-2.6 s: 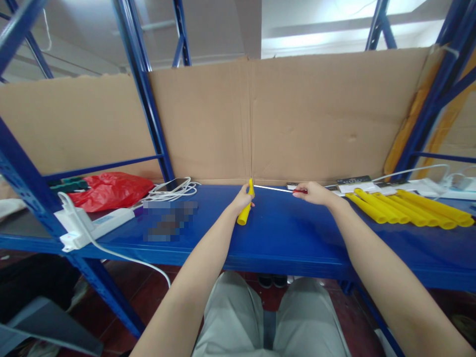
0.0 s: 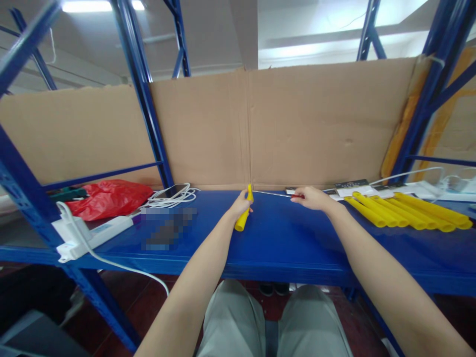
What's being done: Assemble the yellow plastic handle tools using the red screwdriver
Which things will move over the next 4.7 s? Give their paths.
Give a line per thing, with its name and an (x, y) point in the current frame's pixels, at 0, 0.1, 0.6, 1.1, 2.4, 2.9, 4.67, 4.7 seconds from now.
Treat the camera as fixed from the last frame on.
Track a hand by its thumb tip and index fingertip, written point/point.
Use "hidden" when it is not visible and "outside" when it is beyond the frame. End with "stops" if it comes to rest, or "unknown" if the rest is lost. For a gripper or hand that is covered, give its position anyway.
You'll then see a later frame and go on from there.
red screwdriver: (293, 196) (293, 196) (292, 196) (293, 198) (294, 198) (298, 197) (313, 209) (313, 209)
right hand: (291, 199)/(296, 201) (291, 199)/(295, 202) (291, 199)/(295, 202) (291, 201)/(294, 202) (293, 202)/(297, 202) (298, 201)/(297, 201) (298, 194)/(307, 189) (298, 194)/(307, 190)

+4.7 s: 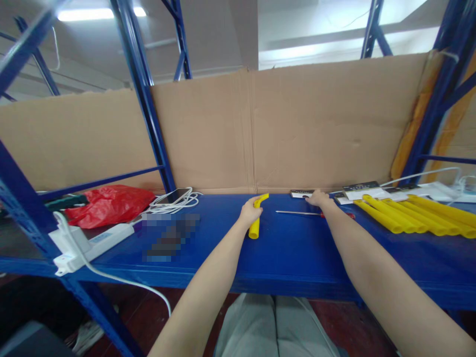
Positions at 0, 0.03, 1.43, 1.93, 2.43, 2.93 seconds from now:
yellow plastic T-handle tool: (256, 216) (255, 216) (255, 214) (240, 204) (255, 209) (272, 215)
black and white packaging card: (302, 194) (301, 194) (291, 179) (268, 194) (262, 195) (263, 194)
left hand: (260, 209)/(260, 197) (261, 209)/(260, 197) (258, 202)/(254, 200) (236, 194)/(234, 193) unknown
right hand: (304, 197)/(313, 192) (304, 197)/(313, 193) (293, 184)/(292, 183) (277, 195)/(279, 197) (270, 195)/(272, 198) (271, 194)/(272, 196)

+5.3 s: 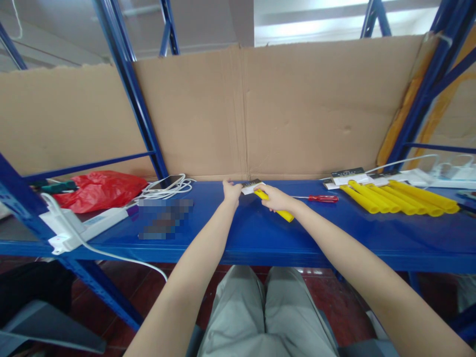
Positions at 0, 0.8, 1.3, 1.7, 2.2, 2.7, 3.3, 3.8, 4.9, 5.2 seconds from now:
yellow plastic T-handle tool: (273, 203) (298, 177) (361, 187) (363, 190) (363, 190) (363, 190) (363, 190) (359, 190) (359, 186) (350, 178)
red screwdriver: (310, 198) (310, 198) (310, 198) (310, 198) (308, 198) (327, 196) (331, 191) (334, 196) stops
black and white packaging card: (251, 186) (273, 172) (351, 171) (347, 173) (347, 173) (347, 173) (347, 173) (347, 173) (346, 171) (336, 169)
left hand: (241, 187)/(230, 177) (241, 180)/(232, 177) (245, 186)/(237, 180) (248, 189)/(243, 182) (250, 192)/(252, 186) (250, 193)/(254, 187) stops
right hand: (265, 202)/(253, 191) (287, 182)/(277, 176) (353, 180)/(348, 176) (337, 178)/(339, 175) (305, 200)/(304, 198) (326, 195)/(324, 194) (327, 193)/(328, 189) (348, 181)/(356, 178) (349, 181)/(355, 176) (343, 178)/(346, 171)

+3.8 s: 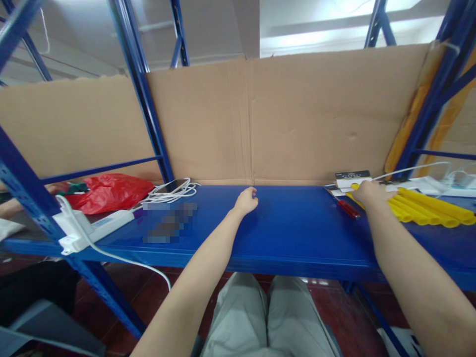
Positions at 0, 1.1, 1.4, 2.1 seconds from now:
yellow plastic T-handle tool: (367, 197) (366, 193) (357, 185) (290, 186)
black and white packaging card: (353, 179) (352, 177) (342, 175) (277, 178)
right hand: (355, 188)/(363, 185) (355, 188)/(362, 183) (349, 185)/(352, 178) (290, 191)/(286, 181)

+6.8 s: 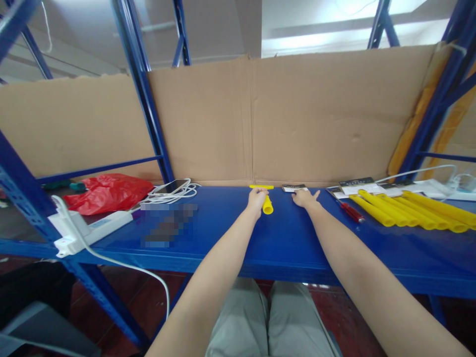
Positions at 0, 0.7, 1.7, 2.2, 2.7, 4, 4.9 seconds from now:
yellow plastic T-handle tool: (266, 200) (268, 203) (265, 207) (262, 207) (258, 208) (254, 208) (253, 206)
red screwdriver: (343, 205) (343, 205) (343, 205) (347, 207) (341, 194) (310, 192) (305, 192)
left hand: (268, 193)/(267, 190) (270, 195)/(262, 186) (270, 197)/(269, 191) (266, 196)/(261, 190) (261, 198)/(256, 192) (264, 196)/(266, 199) (259, 193)/(263, 197)
right hand: (293, 194)/(293, 194) (292, 189)/(292, 188) (307, 175)/(305, 159) (334, 203)/(340, 202) (335, 196)/(337, 195) (313, 193)/(308, 191) (306, 193)/(303, 193)

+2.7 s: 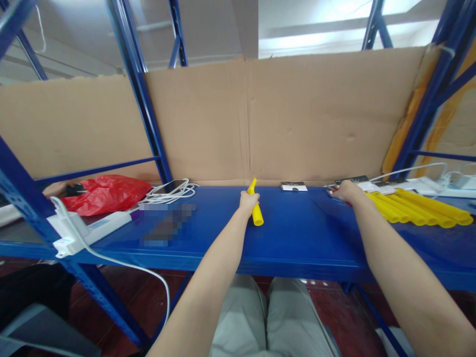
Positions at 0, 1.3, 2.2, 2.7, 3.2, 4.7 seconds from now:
red screwdriver: (336, 192) (306, 190) (302, 191) (303, 192) (302, 190) (305, 200)
left hand: (259, 197)/(253, 192) (261, 195)/(263, 198) (256, 192)/(261, 196) (260, 194)/(262, 198) stops
right hand: (331, 194)/(333, 193) (309, 192)/(304, 190) (303, 192)/(300, 191) (307, 192)/(304, 190) (308, 191)/(304, 190) (306, 202)/(307, 203)

